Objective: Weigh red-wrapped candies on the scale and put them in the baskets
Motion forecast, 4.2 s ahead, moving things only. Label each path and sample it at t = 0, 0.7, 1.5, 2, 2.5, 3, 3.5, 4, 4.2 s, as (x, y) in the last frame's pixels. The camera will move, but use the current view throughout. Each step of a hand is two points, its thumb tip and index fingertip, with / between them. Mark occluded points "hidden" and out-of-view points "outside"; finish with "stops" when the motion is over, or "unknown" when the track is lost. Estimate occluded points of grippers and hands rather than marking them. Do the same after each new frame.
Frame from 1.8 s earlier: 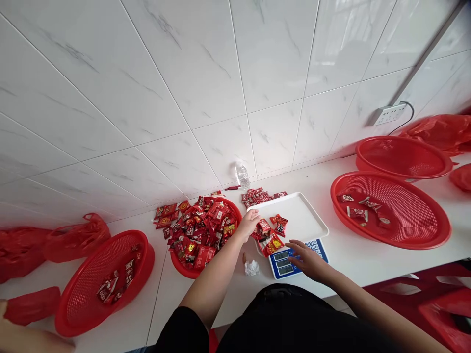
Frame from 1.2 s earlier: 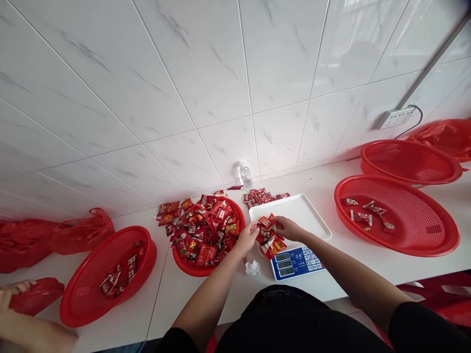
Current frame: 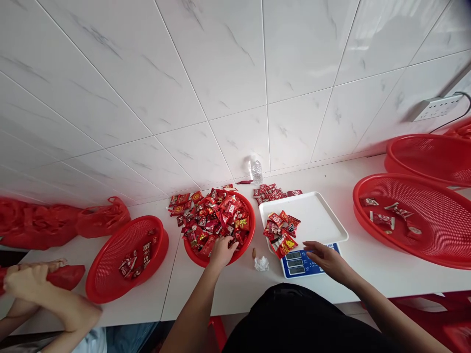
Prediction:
bunch of red-wrapped candies: (282, 234) (282, 234) (282, 234) (282, 234) (282, 234) (282, 234) (281, 231) (281, 221) (286, 223)
small red and black candy: (233, 242) (253, 239) (274, 231) hidden hidden hidden hidden hidden hidden
left hand: (236, 242)/(233, 241) (253, 241)/(253, 235) (255, 247)/(257, 243) (228, 253)/(228, 244) (237, 250)/(238, 241) (240, 241)/(238, 233) (238, 239)/(237, 234) (245, 239)/(246, 236) (250, 240)/(253, 237)
right hand: (308, 252)/(303, 245) (297, 259)/(290, 249) (300, 237)/(298, 230) (305, 243)/(298, 230) (309, 249)/(303, 238) (310, 250)/(304, 240) (282, 249)/(280, 223) (278, 230)/(273, 221) (283, 225)/(277, 220)

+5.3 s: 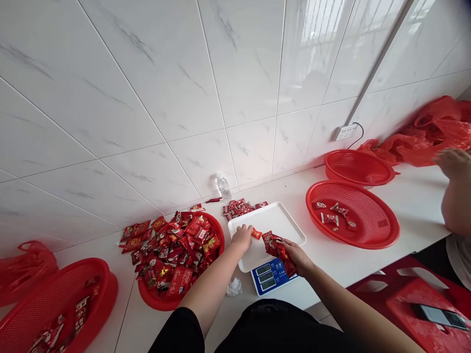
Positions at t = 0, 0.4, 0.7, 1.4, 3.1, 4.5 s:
bunch of red-wrapped candies: (281, 252) (283, 252) (278, 253) (270, 257) (349, 209) (337, 218)
orange-red candy packet: (256, 234) (253, 238) (247, 238) (257, 246) (262, 248) (250, 252)
left hand: (251, 239)/(254, 232) (251, 244)/(255, 239) (250, 242)/(249, 237) (260, 252)/(264, 239) (253, 251)/(256, 245) (197, 250)/(195, 251)
right hand: (278, 241)/(273, 239) (278, 242)/(274, 238) (273, 244)/(271, 241) (263, 245)/(256, 249) (361, 204)/(360, 201) (270, 269)/(266, 266)

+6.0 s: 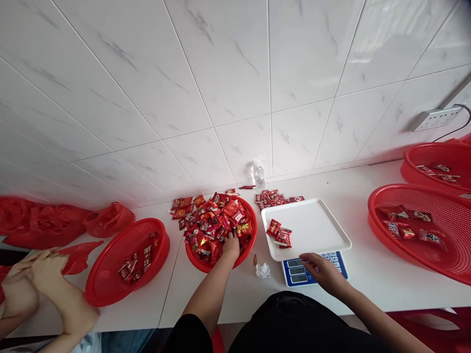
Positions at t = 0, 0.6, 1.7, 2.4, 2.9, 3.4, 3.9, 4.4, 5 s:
few red and white candy packets: hidden (228, 244) (258, 241) (278, 241) (279, 245) stops
red and white candy packet: hidden hidden hidden hidden hidden hidden hidden (230, 253) (252, 241)
left hand: (237, 243)/(236, 231) (227, 244)/(230, 235) (260, 239)/(256, 230) (274, 249)/(277, 239) (264, 244)/(267, 241) (241, 253)/(239, 246) (241, 238)/(236, 234) (230, 243)/(227, 244) (244, 250)/(244, 248)
right hand: (305, 262)/(299, 259) (307, 264)/(301, 262) (301, 264)/(295, 261) (292, 267)/(280, 256) (291, 238)/(288, 225) (295, 245)/(292, 236) (305, 257)/(299, 248) (303, 258)/(297, 251) (296, 260)/(290, 252)

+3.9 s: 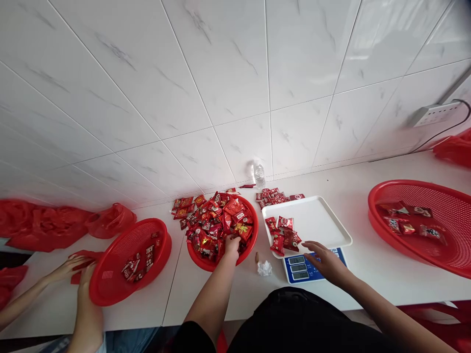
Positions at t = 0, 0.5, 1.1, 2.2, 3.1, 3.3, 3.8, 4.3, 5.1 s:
red and white candy packet: hidden (231, 251) (253, 239) (284, 228) stops
large dark red candy packet: hidden hidden hidden (233, 233) (227, 233) (229, 234) (288, 262) (307, 243) (305, 245)
left hand: (242, 237)/(237, 233) (231, 242)/(228, 243) (245, 249)/(245, 247) (242, 244)/(232, 228) (230, 239)/(225, 228) (233, 239)/(228, 228) (289, 270)/(290, 261) (232, 246)/(232, 244) (234, 258)/(230, 243)
right hand: (306, 254)/(300, 245) (303, 255)/(298, 248) (297, 257)/(291, 249) (307, 254)/(303, 248) (298, 253)/(292, 249) (301, 254)/(296, 252) (291, 268)/(295, 271) (311, 246)/(310, 251) (308, 248)/(307, 254)

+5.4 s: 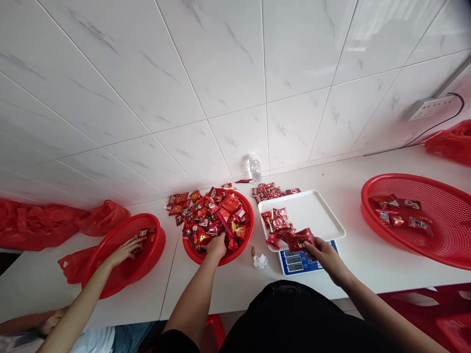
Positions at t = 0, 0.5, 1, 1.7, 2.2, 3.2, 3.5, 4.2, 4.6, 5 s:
large dark red candy packet: (302, 238) (303, 236) (301, 238) (310, 237) (285, 234) (254, 247) (257, 247) (253, 252) (246, 258) (248, 258)
small red and white candy: hidden (211, 232) (218, 232) (267, 217) hidden hidden hidden hidden hidden hidden
handful of red candy packets: hidden hidden hidden (285, 225) (285, 225) (302, 209) (377, 212) (413, 228) stops
left hand: (223, 247)/(226, 237) (216, 231)/(214, 231) (222, 228)/(224, 235) (288, 243)/(276, 216) (284, 236)/(285, 232) (252, 245)/(253, 243) (255, 245)/(255, 243) (250, 249)/(250, 247) (243, 256)/(245, 254) (245, 257)/(247, 254)
right hand: (305, 241)/(305, 246) (304, 238)/(304, 243) (303, 242)/(302, 246) (315, 239)/(313, 243) (294, 238)/(290, 230) (295, 203)/(293, 203) (369, 196)/(367, 203) (282, 237)/(282, 218) (264, 235)/(261, 220) (271, 216)/(270, 211)

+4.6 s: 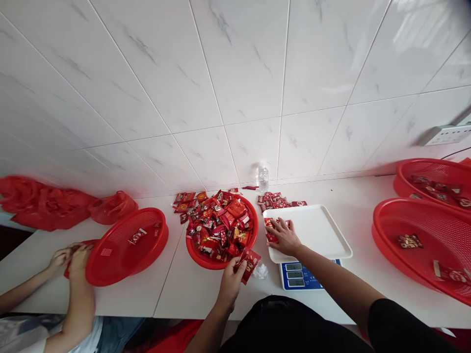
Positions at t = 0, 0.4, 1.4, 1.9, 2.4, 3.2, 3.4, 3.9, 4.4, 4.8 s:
large dark red candy packet: (249, 263) (250, 264) (269, 262) (243, 248) (223, 237) (293, 239) stops
handful of small red candies: (274, 231) (281, 226) (429, 246) (432, 256) stops
small dark red candy: hidden hidden hidden hidden hidden hidden hidden hidden (226, 244) (237, 232)
left hand: (246, 261)/(248, 259) (248, 261)/(249, 260) (268, 262)/(265, 258) unknown
right hand: (267, 242)/(266, 227) (276, 224)/(275, 219) (448, 242)/(417, 231) (292, 261)/(286, 254) (292, 267)/(286, 262) (308, 251)/(308, 239) (296, 254)/(294, 233) (299, 233)/(298, 226) (303, 251)/(303, 239) (303, 252)/(301, 242)

